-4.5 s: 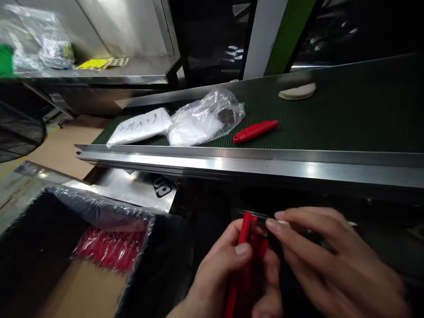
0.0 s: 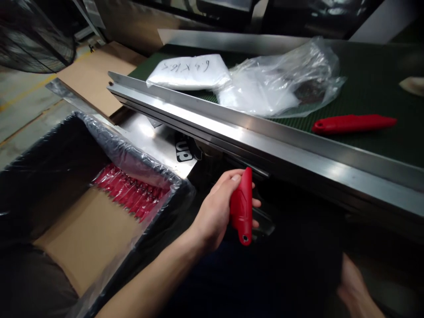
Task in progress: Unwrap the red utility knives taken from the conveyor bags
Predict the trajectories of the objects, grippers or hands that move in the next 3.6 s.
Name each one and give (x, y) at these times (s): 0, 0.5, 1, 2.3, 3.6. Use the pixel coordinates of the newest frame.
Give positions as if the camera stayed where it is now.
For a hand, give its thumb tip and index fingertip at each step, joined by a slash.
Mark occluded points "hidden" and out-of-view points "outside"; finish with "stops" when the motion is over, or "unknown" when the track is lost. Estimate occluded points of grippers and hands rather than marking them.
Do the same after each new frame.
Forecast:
red utility knife: (243, 207) (230, 207) hidden (305, 239) (255, 220)
small clear plastic sleeve: hidden hidden (289, 91) (266, 240) (235, 204)
left hand: (239, 176)/(250, 177) (249, 198)/(239, 189) unknown

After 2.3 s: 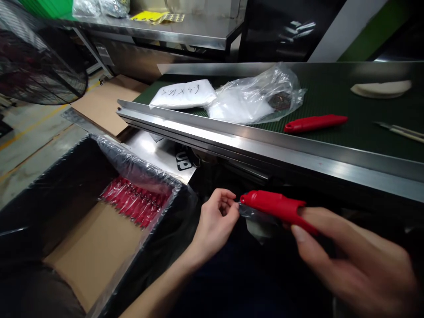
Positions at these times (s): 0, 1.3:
red utility knife: (277, 208) (246, 207)
small clear plastic sleeve: (255, 221) (228, 195)
left hand: (238, 202)/(237, 199) (226, 213)/(235, 210)
right hand: (301, 233)/(297, 224) (260, 230)/(256, 218)

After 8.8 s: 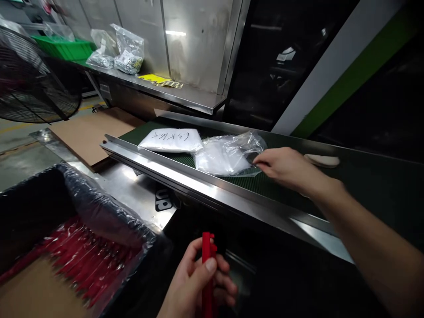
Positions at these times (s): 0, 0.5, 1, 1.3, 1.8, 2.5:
red utility knife: (207, 274) (204, 270) (216, 258) (244, 283) outside (251, 300)
small clear plastic sleeve: hidden (242, 163) (241, 238) (251, 256) (267, 282) (232, 275)
left hand: (217, 253)/(214, 244) (217, 278)/(212, 249) (233, 252)/(222, 234) (240, 290)/(238, 248) (236, 270)/(229, 275) (233, 292)/(236, 298)

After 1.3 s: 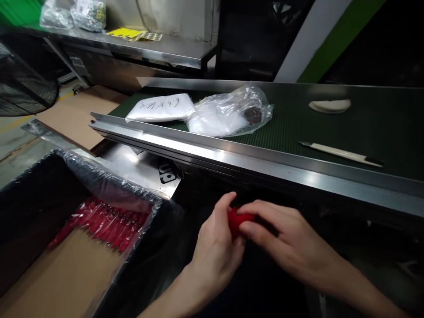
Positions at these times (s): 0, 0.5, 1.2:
red utility knife: (238, 221) (277, 251) (247, 235)
small clear plastic sleeve: (246, 200) (261, 221) (231, 219)
left hand: (237, 229)/(233, 196) (233, 216)/(228, 220) (232, 232)/(235, 235)
right hand: (243, 222)/(235, 217) (319, 290)/(310, 278) (267, 262)/(259, 252)

